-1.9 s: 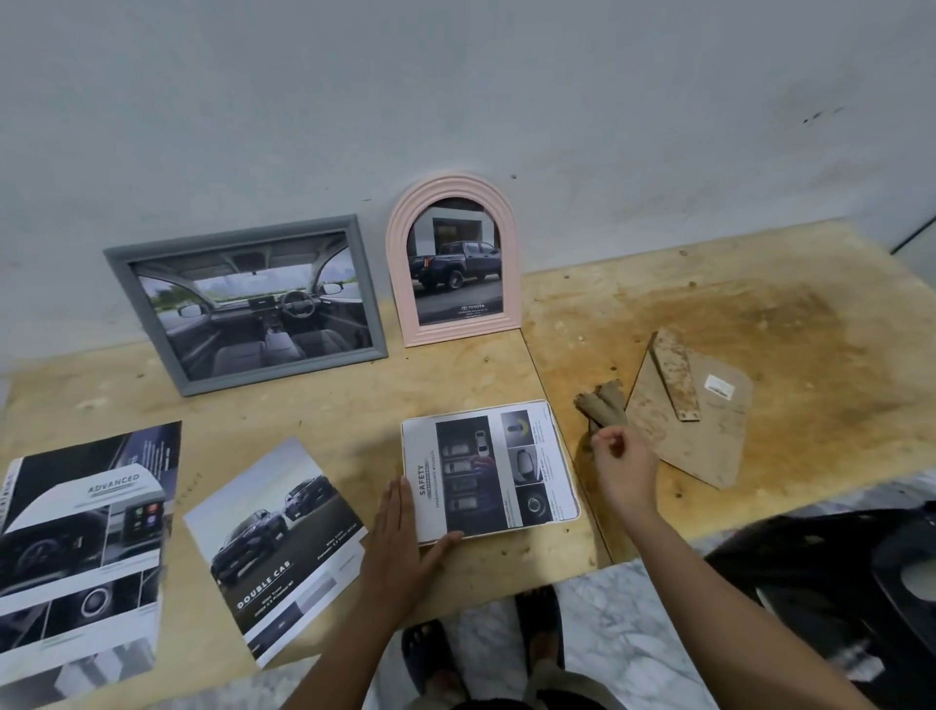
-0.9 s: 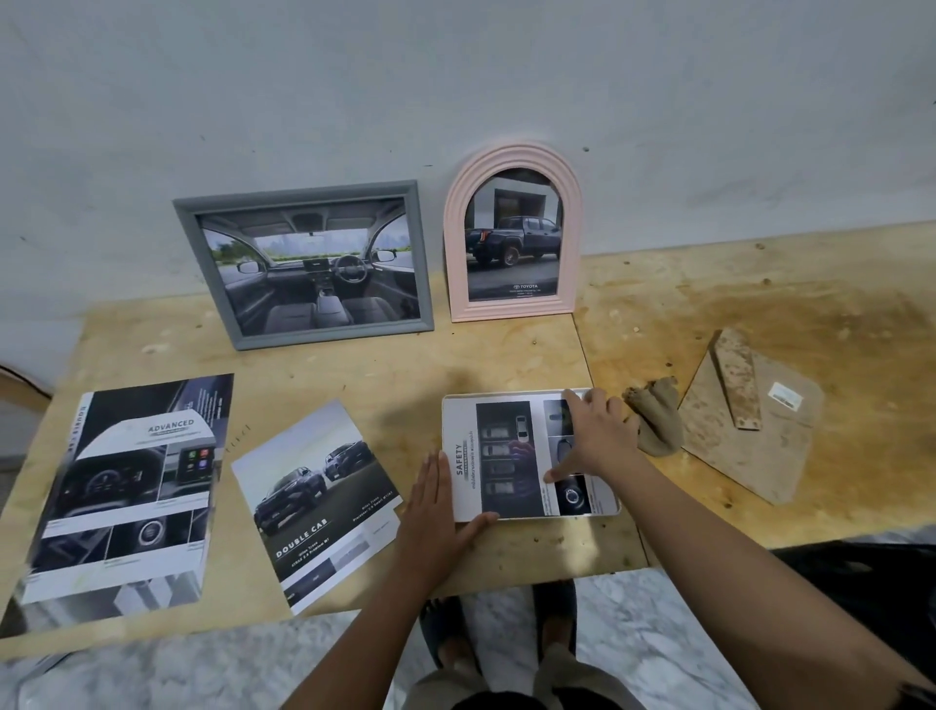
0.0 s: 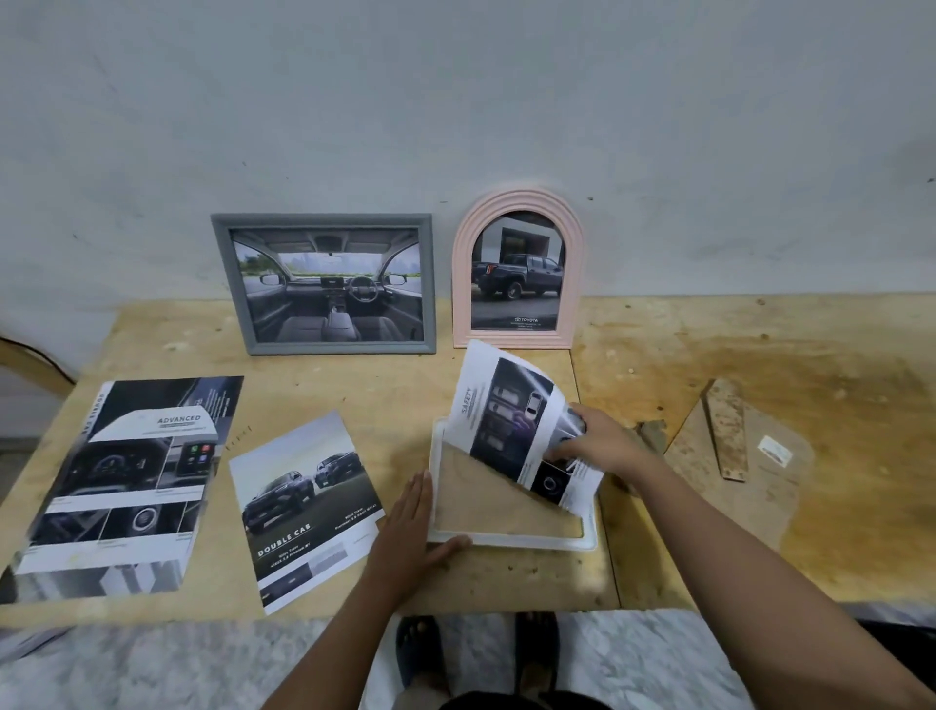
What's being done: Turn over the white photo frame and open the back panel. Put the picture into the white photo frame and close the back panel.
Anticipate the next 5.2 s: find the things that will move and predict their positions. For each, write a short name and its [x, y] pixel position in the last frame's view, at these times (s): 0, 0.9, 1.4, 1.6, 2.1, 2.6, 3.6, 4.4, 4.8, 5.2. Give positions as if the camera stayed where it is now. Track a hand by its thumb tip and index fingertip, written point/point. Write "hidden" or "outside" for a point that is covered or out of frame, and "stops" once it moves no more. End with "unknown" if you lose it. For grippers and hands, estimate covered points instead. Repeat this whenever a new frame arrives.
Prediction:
"Safety" car leaflet: [522, 426] [346, 405] [137, 457] [106, 488] [131, 488] stops
"Double Cab" truck picture: [309, 508] [309, 508] [309, 508] [309, 508] [309, 508] [300, 515] [287, 383] [518, 485] [514, 481] [510, 480]
left hand: [469, 535]/[421, 467] [347, 477]/[339, 474] [86, 506]/[81, 477] [53, 540]/[55, 503] [95, 536]/[88, 501] [154, 525]/[148, 485] [237, 380]/[260, 332] [448, 490]/[426, 454] [468, 484]/[451, 447] [478, 506]/[479, 474]
right hand: [545, 456]/[551, 427] [399, 418]/[409, 395] [215, 499]/[215, 500] [174, 537]/[184, 523] [199, 525]/[198, 518] [302, 517]/[368, 484] [285, 466]/[295, 438] [574, 502]/[589, 465] [562, 509]/[578, 463] [546, 518]/[551, 477]

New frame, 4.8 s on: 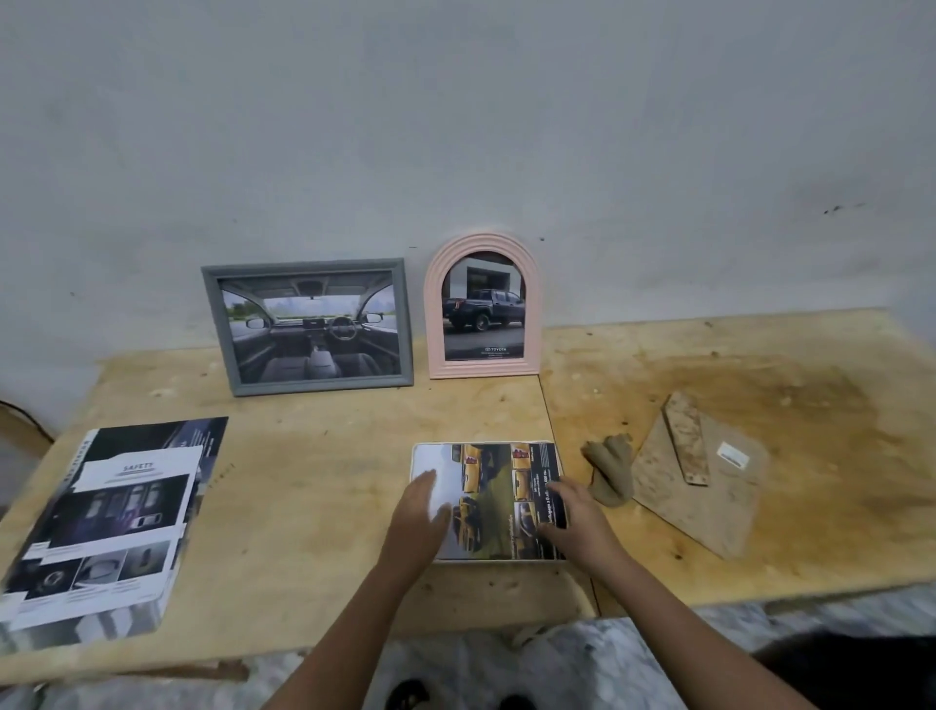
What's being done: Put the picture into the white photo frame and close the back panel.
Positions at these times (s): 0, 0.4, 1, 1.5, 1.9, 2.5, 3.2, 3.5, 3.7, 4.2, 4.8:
"Double Cab" truck picture: [490, 499] [486, 499] [490, 510] [480, 479] [480, 479] [480, 479] hidden hidden hidden hidden hidden
brown back panel with stand: [699, 477] [699, 477] [699, 477] [699, 477] [740, 473] [672, 416] [482, 493] stops
left hand: [445, 502]/[429, 469] [456, 524]/[458, 497] [507, 462]/[508, 461] [661, 429]/[642, 419] [703, 430]/[685, 432] [647, 426]/[607, 407] [418, 514]/[388, 485] [421, 525]/[409, 498] [399, 527]/[400, 505] [403, 526]/[398, 515] [414, 531]/[408, 525]
right hand: [536, 522]/[549, 478] [521, 531]/[524, 493] [575, 471]/[570, 477] [749, 481]/[762, 487] [786, 475]/[768, 466] [693, 449]/[685, 434] [549, 525]/[561, 506] [540, 542]/[563, 515] [531, 551]/[557, 526] [554, 545]/[562, 525] [555, 541]/[563, 526]

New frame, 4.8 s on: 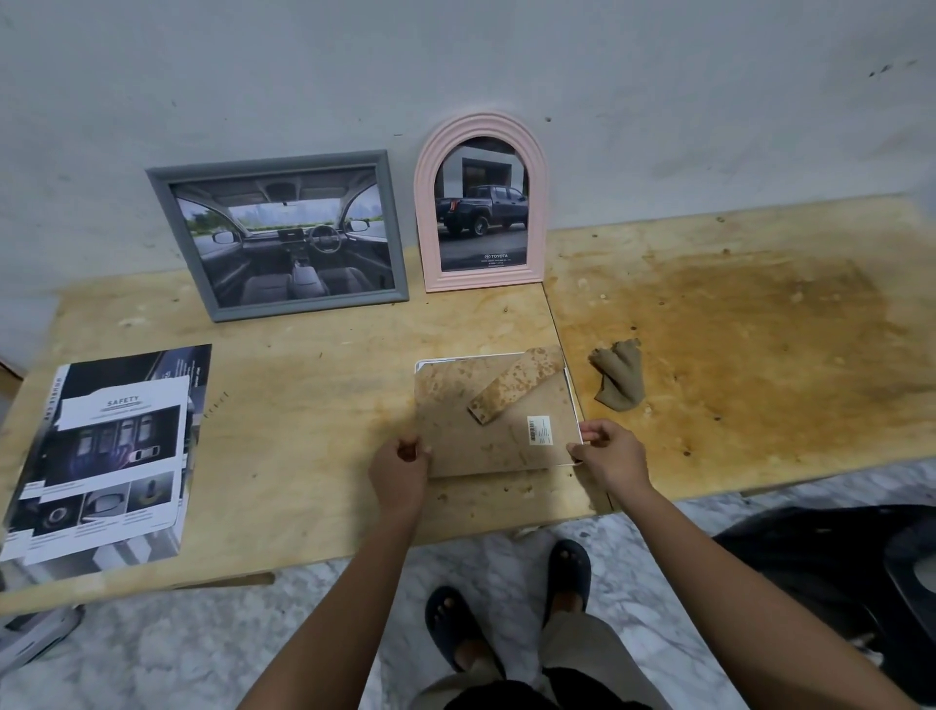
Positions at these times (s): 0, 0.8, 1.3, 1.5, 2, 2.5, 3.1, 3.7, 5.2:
left hand: [426, 447]/[419, 442] [467, 428]/[416, 394] [481, 441]/[445, 399] [482, 441]/[446, 399] [484, 440]/[446, 399] [483, 441]/[445, 399] [485, 439]/[446, 397] [488, 445]/[459, 376] [438, 422]/[415, 378]
right hand: [568, 447]/[576, 433] [525, 447]/[574, 410] [509, 448]/[536, 406] [518, 456]/[529, 408] [536, 478]/[558, 443] [545, 451]/[543, 435] [541, 530]/[550, 500] [513, 432]/[519, 380] [565, 442]/[562, 403]

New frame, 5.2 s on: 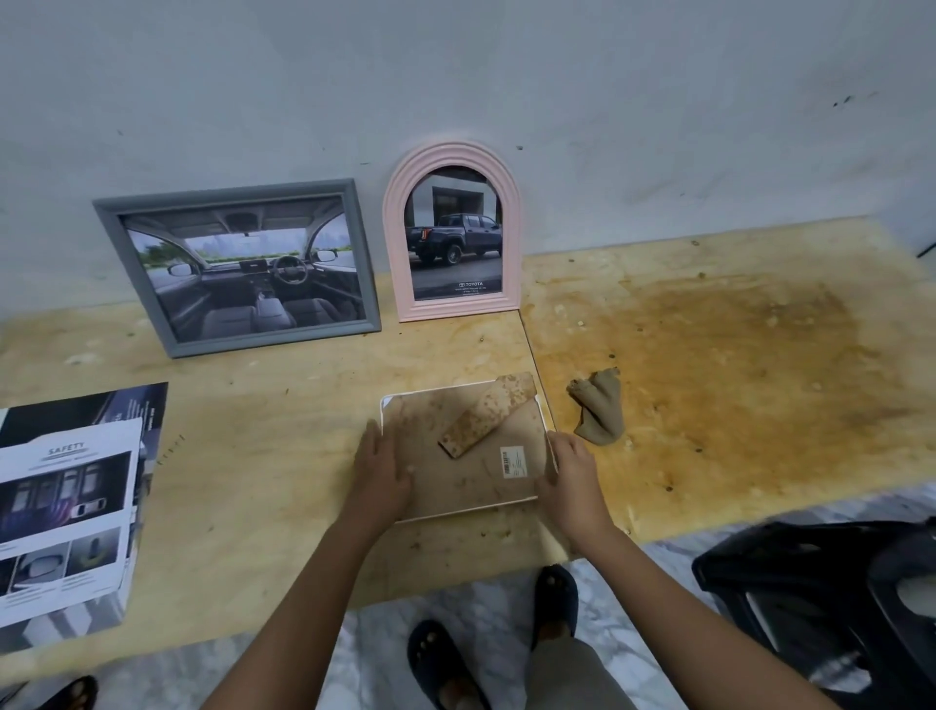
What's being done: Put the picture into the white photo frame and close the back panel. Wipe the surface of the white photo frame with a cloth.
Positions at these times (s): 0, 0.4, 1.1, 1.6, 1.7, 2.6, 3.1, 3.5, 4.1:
olive-brown cloth: [597, 405] [597, 405] [597, 405] [597, 405] [598, 398] [553, 393] [535, 410] [516, 397] [471, 389]
"Double Cab" truck picture: hidden hidden [453, 435] [453, 466] [447, 461] stops
white photo frame: [467, 447] [468, 443] [453, 438] [452, 466] stops
left hand: [411, 463]/[386, 415] [402, 475]/[370, 417] [348, 470]/[367, 448] [362, 500]/[358, 487] [384, 507]/[356, 483] [409, 522]/[360, 490] [402, 521]/[361, 492] [407, 524]/[372, 488] [407, 525]/[373, 491]
right hand: [544, 480]/[541, 437] [533, 465]/[534, 460] [556, 444]/[545, 427] [565, 455]/[552, 437] [591, 429]/[589, 407] [580, 410]/[557, 386] [547, 389]/[537, 395] [520, 409]/[512, 386] [472, 422]/[456, 394]

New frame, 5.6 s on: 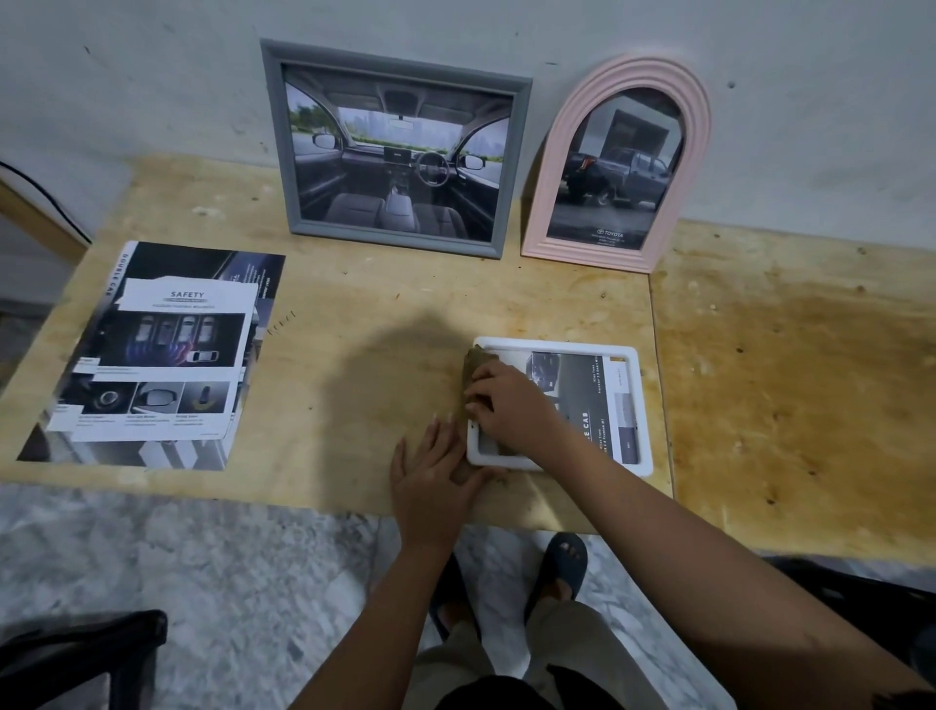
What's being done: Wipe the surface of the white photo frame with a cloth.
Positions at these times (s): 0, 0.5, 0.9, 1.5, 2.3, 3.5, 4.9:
olive-brown cloth: [477, 372] [471, 405] [473, 411] [472, 422] [509, 459] [513, 412] [681, 372]
left hand: [487, 461]/[463, 434] [482, 467]/[469, 436] [422, 413]/[426, 401] [472, 370]/[466, 365] [468, 379]/[458, 352] [481, 418]/[457, 383] [474, 418]/[454, 384]
right hand: [471, 397]/[466, 389] [470, 415]/[477, 422] [465, 422]/[475, 387] [475, 421]/[474, 395] [526, 485]/[512, 469] [516, 418]/[508, 410] [694, 366]/[710, 348]

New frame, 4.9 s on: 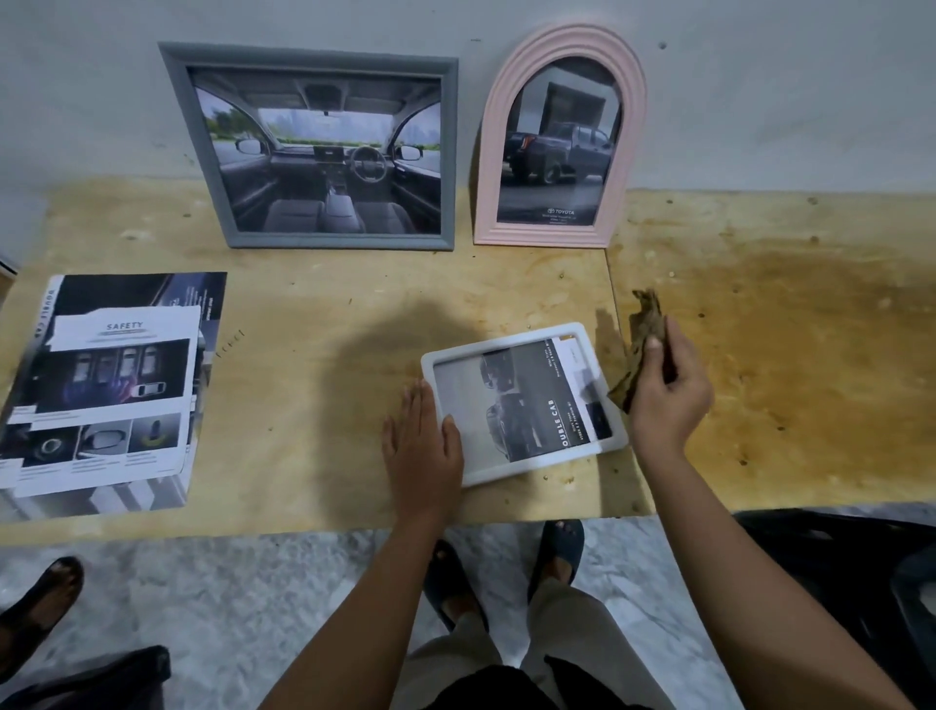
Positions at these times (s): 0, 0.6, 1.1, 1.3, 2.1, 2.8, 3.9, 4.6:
olive-brown cloth: [643, 347] [617, 385] [614, 362] [613, 353] [621, 299] [739, 416] stops
white photo frame: [522, 404] [521, 404] [520, 404] [522, 402] [525, 399] [528, 406] [624, 306] [650, 313]
left hand: [444, 418]/[420, 385] [450, 422]/[424, 382] [449, 423]/[424, 385] [449, 422]/[427, 384] [449, 425]/[425, 390] [456, 436]/[426, 412] [499, 296]/[517, 277] [593, 279]/[617, 256]
right hand: [656, 340]/[670, 319] [609, 417]/[619, 371] [600, 398]/[611, 366] [596, 392]/[609, 362] [631, 297]/[625, 295] [631, 405]/[626, 383] [722, 341]/[716, 311] [654, 370]/[654, 301]

